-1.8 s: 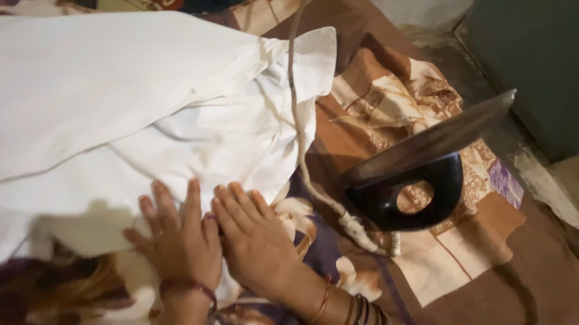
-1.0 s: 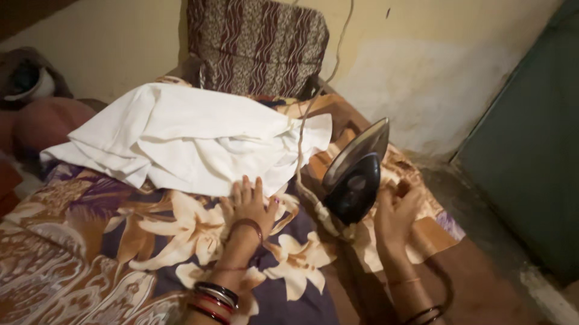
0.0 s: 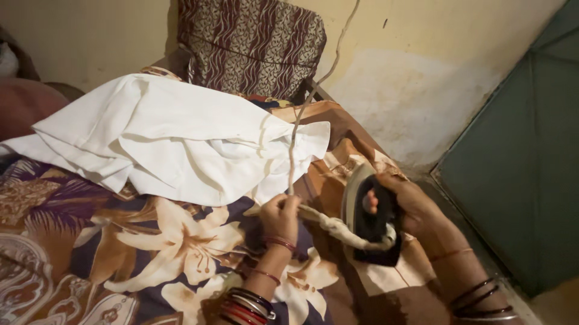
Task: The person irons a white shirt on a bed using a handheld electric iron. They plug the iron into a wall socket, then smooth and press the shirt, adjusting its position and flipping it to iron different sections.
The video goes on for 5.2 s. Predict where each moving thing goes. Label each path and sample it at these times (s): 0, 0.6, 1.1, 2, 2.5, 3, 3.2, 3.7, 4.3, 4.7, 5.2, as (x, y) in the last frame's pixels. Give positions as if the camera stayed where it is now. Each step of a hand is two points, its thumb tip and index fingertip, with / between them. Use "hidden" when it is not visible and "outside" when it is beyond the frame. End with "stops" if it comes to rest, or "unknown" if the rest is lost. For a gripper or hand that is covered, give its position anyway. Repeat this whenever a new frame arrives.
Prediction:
black and silver electric iron: (371, 217) (357, 224) (365, 238) (385, 249) (410, 258) (411, 255) (410, 253) (361, 231) (334, 189) (336, 191) (364, 224)
white shirt: (176, 140) (176, 140) (176, 140) (176, 140) (176, 140) (176, 140) (176, 140) (176, 140) (176, 140) (176, 140) (190, 134)
left hand: (296, 197)/(297, 208) (296, 194)/(297, 203) (292, 196)/(297, 197) (288, 197)/(293, 194) (352, 217)/(342, 193) (354, 215)/(341, 193) (345, 196)/(331, 181) (302, 184)/(305, 176) (300, 182)/(304, 174) (300, 180)/(305, 174) (300, 177)/(303, 176)
right hand: (379, 175)/(372, 187) (352, 183)/(353, 193) (362, 193)/(363, 206) (379, 202)/(381, 219) (408, 211)/(409, 229) (406, 209)/(412, 226) (398, 209)/(403, 225) (351, 188)/(351, 201) (336, 145)/(336, 155) (333, 153)/(334, 165) (355, 184)/(359, 201)

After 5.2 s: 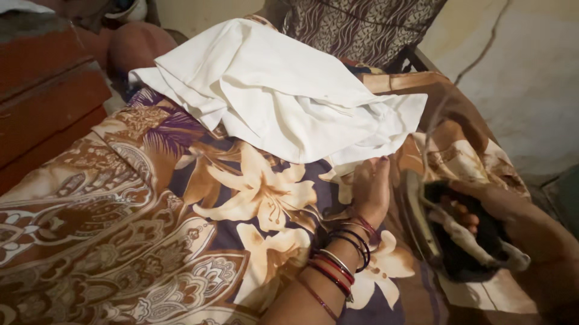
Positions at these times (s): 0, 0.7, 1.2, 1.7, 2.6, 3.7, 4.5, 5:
black and silver electric iron: (451, 229) (434, 204) (462, 246) (482, 185) (507, 189) (501, 189) stops
left hand: (385, 160)/(387, 160) (386, 167)/(378, 166) (373, 159)/(368, 162) (378, 166)/(371, 168) (384, 174)/(379, 173) (385, 177)/(379, 175) (359, 159)/(358, 152) (336, 151)/(322, 135)
right hand: (450, 181)/(451, 202) (443, 164)/(446, 181) (459, 200)/(471, 221) (500, 172)/(490, 181) (513, 204)/(512, 200) (479, 212)/(502, 207) (394, 172)/(425, 156) (346, 173)/(372, 150)

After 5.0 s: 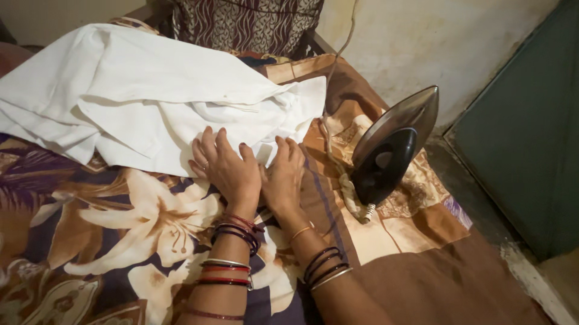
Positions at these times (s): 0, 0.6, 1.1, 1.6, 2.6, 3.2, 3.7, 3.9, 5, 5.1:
white shirt: (163, 101) (154, 103) (159, 105) (137, 116) (130, 126) hidden hidden hidden hidden hidden
left hand: (243, 147)/(225, 133) (245, 155)/(228, 141) (182, 144)/(147, 125) outside outside unknown
right hand: (260, 166)/(280, 138) (255, 168)/(270, 140) (254, 167)/(274, 139) (208, 151)/(228, 119) (50, 76)/(53, 63) unknown

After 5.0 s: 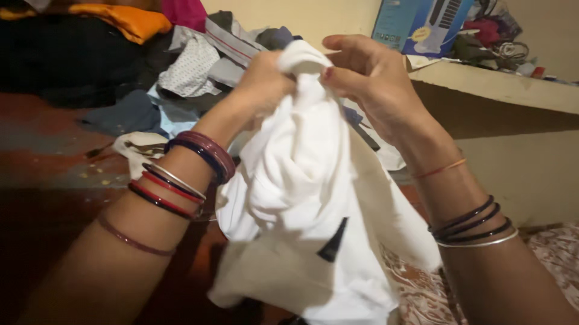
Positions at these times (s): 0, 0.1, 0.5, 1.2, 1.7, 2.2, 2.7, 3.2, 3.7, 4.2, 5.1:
white shirt: (308, 190) (292, 180) (247, 165) (168, 156) (206, 153) (233, 127) (297, 168) (271, 191) (262, 157) (269, 158) (340, 198)
left hand: (303, 89)/(312, 76) (285, 60)/(290, 52) (204, 43)/(209, 51) (173, 79)/(168, 46) (198, 87)/(199, 73) (206, 85)/(211, 76) (283, 102)/(267, 75) (277, 81)/(284, 79) (250, 11)/(252, 3) (239, 0)/outside (354, 67)/(355, 58)
right hand: (328, 80)/(326, 50) (323, 101)/(327, 58) (314, 88)/(309, 88) outside (214, 120)/(207, 91) (290, 43)/(282, 48) (312, 11)/(306, 18) (316, 50)/(317, 52) (313, 75)/(319, 101) (334, 102)/(330, 116) (381, 34)/(377, 47)

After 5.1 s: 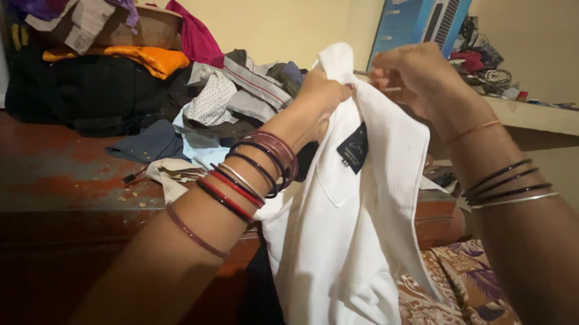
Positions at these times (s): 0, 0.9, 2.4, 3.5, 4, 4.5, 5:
white shirt: (344, 203) (343, 200) (333, 213) (328, 207) (329, 208) (332, 207) (334, 206)
left hand: (355, 86)/(356, 78) (357, 107)/(357, 108) (343, 117)/(335, 110) (340, 123)/(332, 115) stops
right hand: (378, 58)/(375, 69) (373, 67)/(365, 71) (349, 91)/(342, 97) (344, 101)/(340, 108) (345, 104)/(340, 110) (348, 105)/(343, 112) (347, 106)/(345, 112)

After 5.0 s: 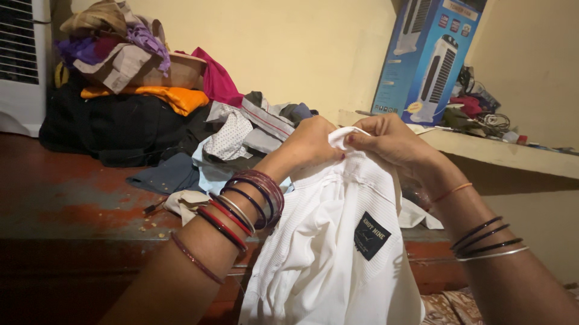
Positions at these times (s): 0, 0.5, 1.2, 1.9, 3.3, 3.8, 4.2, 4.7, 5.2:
white shirt: (333, 235) (334, 234) (335, 236) (334, 240) (379, 251) (433, 317) outside outside outside
left hand: (341, 157)/(335, 147) (342, 158)/(335, 148) (345, 159)/(338, 149) (344, 159)/(342, 147) (420, 111)/(432, 129) (513, 162)/(522, 151) unknown
right hand: (347, 140)/(344, 145) (347, 139)/(344, 146) (350, 143)/(347, 147) (352, 143)/(349, 150) (476, 133)/(467, 126) (559, 166)/(534, 151) outside unknown

